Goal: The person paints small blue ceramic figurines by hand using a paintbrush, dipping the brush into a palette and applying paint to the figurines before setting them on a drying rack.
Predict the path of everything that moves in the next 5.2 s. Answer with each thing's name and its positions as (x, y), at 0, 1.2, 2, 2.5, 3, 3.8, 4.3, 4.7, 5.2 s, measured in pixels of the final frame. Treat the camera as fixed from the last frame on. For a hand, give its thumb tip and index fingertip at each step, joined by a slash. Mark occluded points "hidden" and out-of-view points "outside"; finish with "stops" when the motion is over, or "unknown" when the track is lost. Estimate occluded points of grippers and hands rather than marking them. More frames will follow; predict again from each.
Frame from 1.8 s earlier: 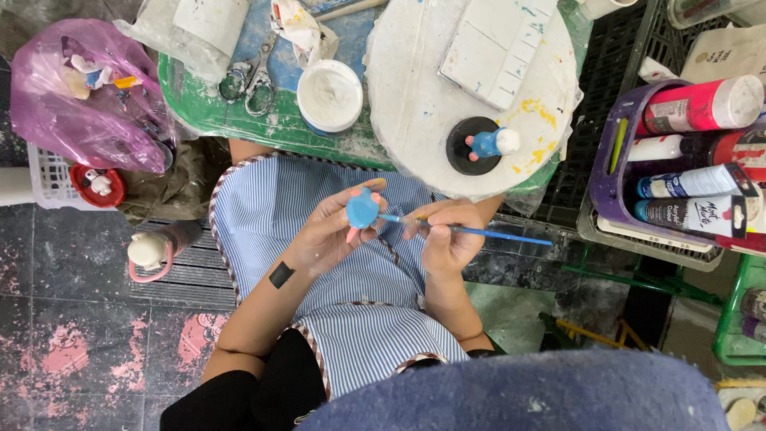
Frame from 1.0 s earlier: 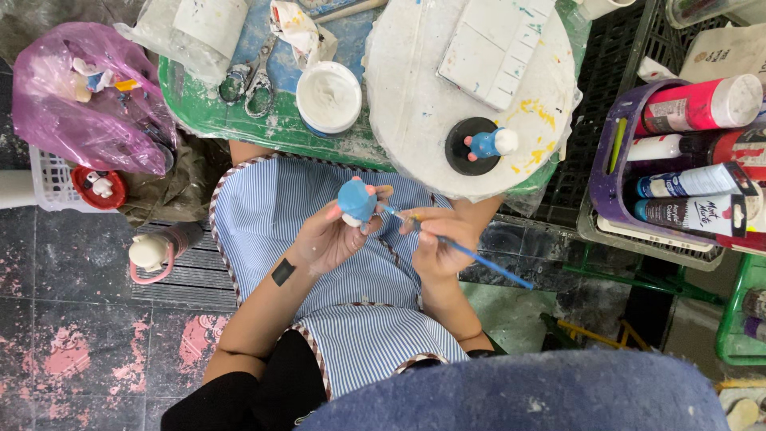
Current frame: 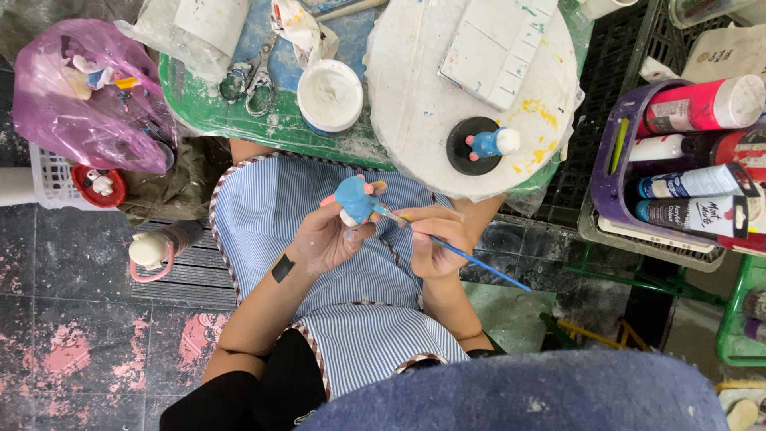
blue-handled paintbrush: (452, 248) (469, 223) (465, 209) (459, 205) (467, 207) (466, 217) (470, 219) (470, 214) (471, 209)
right hand: (413, 228)/(419, 222) (439, 212)/(440, 207) (436, 200)/(435, 199) (436, 202)/(431, 199) (434, 200)/(432, 197) (431, 210)/(432, 204) (434, 209)/(434, 204) (438, 207)/(436, 202) (439, 203)/(438, 198)

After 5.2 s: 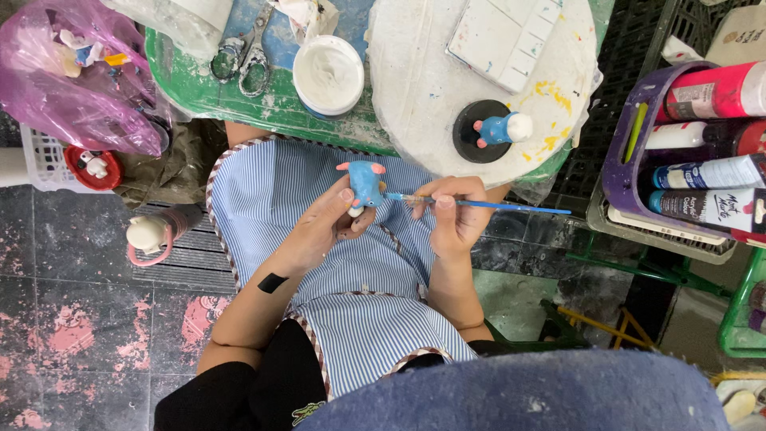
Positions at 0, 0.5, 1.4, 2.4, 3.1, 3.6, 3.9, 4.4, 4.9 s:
blue-handled paintbrush: (478, 204) (471, 188) (474, 182) (481, 236) (489, 224) (479, 206) (479, 209) (466, 199) (458, 196)
right hand: (445, 197)/(443, 191) (444, 187)/(437, 186) (450, 179)/(441, 179) (432, 222)/(439, 207) (447, 211)/(449, 199) (442, 198)/(440, 193) (445, 201)/(443, 196) (440, 199)/(436, 190) (435, 200)/(439, 189)

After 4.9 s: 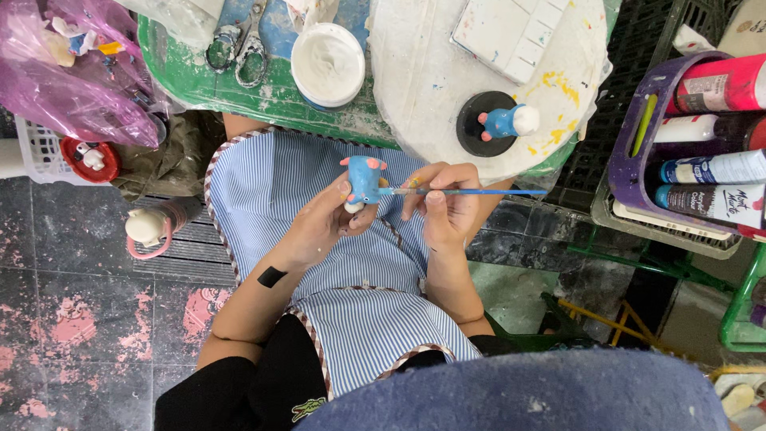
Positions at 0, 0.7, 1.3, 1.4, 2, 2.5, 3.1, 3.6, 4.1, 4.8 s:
blue ceramic mouse figurine: (363, 181) (408, 138) (425, 89) (432, 72) (453, 55) (431, 80) (382, 109) (388, 144) (387, 144) (394, 164)
blue-handled paintbrush: (462, 192) outside outside outside outside (688, 27) (742, 64) (558, 31) (580, 41) (520, 200)
white folding paint palette: (510, 29) (530, 7) (524, 5) (524, 4) (520, 1) (573, 9) (565, 8) stops
left hand: (344, 178)/(382, 176) (404, 152)/(421, 130) (419, 103)/(434, 74) (430, 87)/(442, 56) (453, 76)/(455, 51) (430, 101)/(438, 69) (373, 121)/(391, 93) (379, 155)/(402, 130) (378, 151)/(401, 129) (375, 158)/(413, 171)
right hand: (438, 195)/(442, 184) (466, 8)/outside (472, 7)/outside outside outside (656, 10)/(670, 17) outside (520, 17)/(537, 32) (530, 33)/(549, 35) (500, 194)/(496, 187)

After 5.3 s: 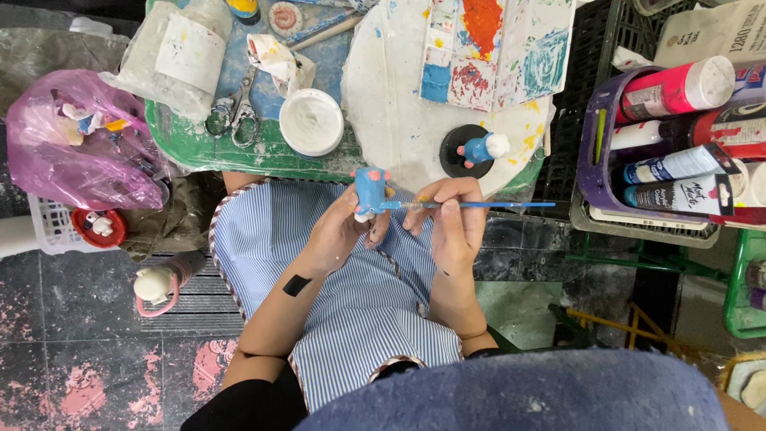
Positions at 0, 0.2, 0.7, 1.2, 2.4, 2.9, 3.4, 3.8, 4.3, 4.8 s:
blue-handled paintbrush: (467, 205) (465, 205) (466, 201) (468, 201) (470, 212) (472, 221) (473, 224) stops
left hand: (350, 188)/(390, 186) (351, 187)/(390, 186) (348, 182)/(387, 187) (347, 184)/(386, 180) (347, 183)/(386, 177) (351, 188)/(382, 179) (352, 187)/(381, 175) (350, 184)/(378, 170) stops
right hand: (452, 202)/(442, 197) (452, 201)/(444, 192) (443, 200)/(450, 189) (443, 200)/(450, 188) (440, 209)/(450, 196) (436, 213)/(450, 201) (433, 214)/(448, 204) (443, 213)/(457, 203) (432, 221)/(448, 209) (437, 217)/(457, 206)

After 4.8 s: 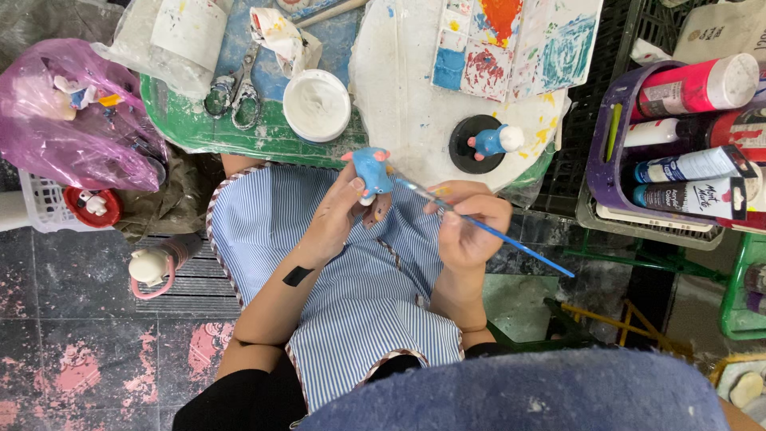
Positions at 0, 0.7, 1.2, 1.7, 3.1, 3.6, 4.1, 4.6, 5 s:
blue-handled paintbrush: (483, 226) (467, 228) (473, 225) (470, 222) (476, 213) (476, 216) (485, 224) (480, 233) (479, 234)
left hand: (356, 176)/(385, 157) (344, 167)/(384, 187) (344, 166)/(384, 185) (345, 165)/(383, 177) (352, 176)/(393, 187) (356, 180)/(395, 177) (375, 191)/(381, 167) (381, 195)/(373, 161) (379, 199)/(372, 161)
right hand: (446, 213)/(466, 202) (434, 219)/(447, 209) (437, 215)/(452, 205) (439, 213)/(455, 204) (452, 202)/(467, 199) (452, 202)/(468, 199) (458, 212)/(480, 206) (450, 219)/(471, 210) (443, 212)/(462, 208)

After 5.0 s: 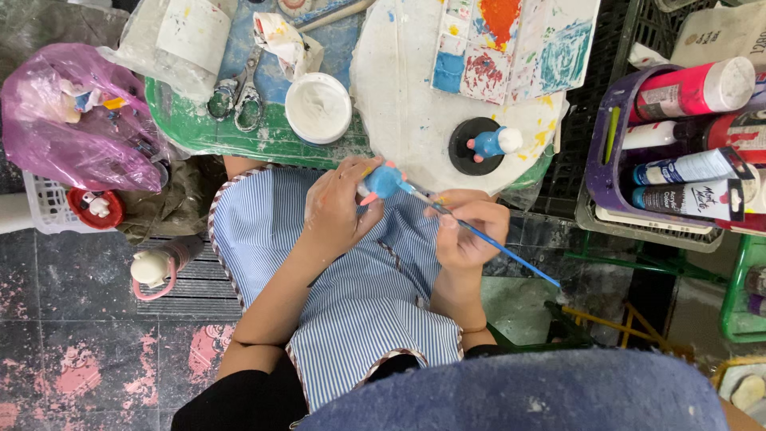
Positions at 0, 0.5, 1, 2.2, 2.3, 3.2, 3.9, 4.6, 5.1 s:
blue ceramic mouse figurine: (382, 182) (384, 182) (388, 184) (388, 190) (388, 190) (384, 186) (382, 183) (362, 166) (358, 168)
blue-handled paintbrush: (480, 235) (478, 233) (479, 237) (490, 207) (482, 208) (476, 230) (481, 233) (527, 225) (507, 219)
left hand: (380, 199)/(373, 161) (381, 200)/(376, 161) (383, 202)/(377, 161) (392, 201)/(376, 164) (391, 204)/(376, 165) (389, 199)/(372, 161) (383, 198)/(367, 163) (358, 177)/(371, 160) (343, 165)/(374, 155)
right hand: (444, 213)/(463, 208) (442, 212)/(458, 207) (441, 215)/(449, 207) (466, 196)/(467, 190) (460, 195)/(461, 189) (443, 216)/(451, 207) (446, 218)/(457, 208) (513, 210)/(522, 200) (485, 207)/(497, 198)

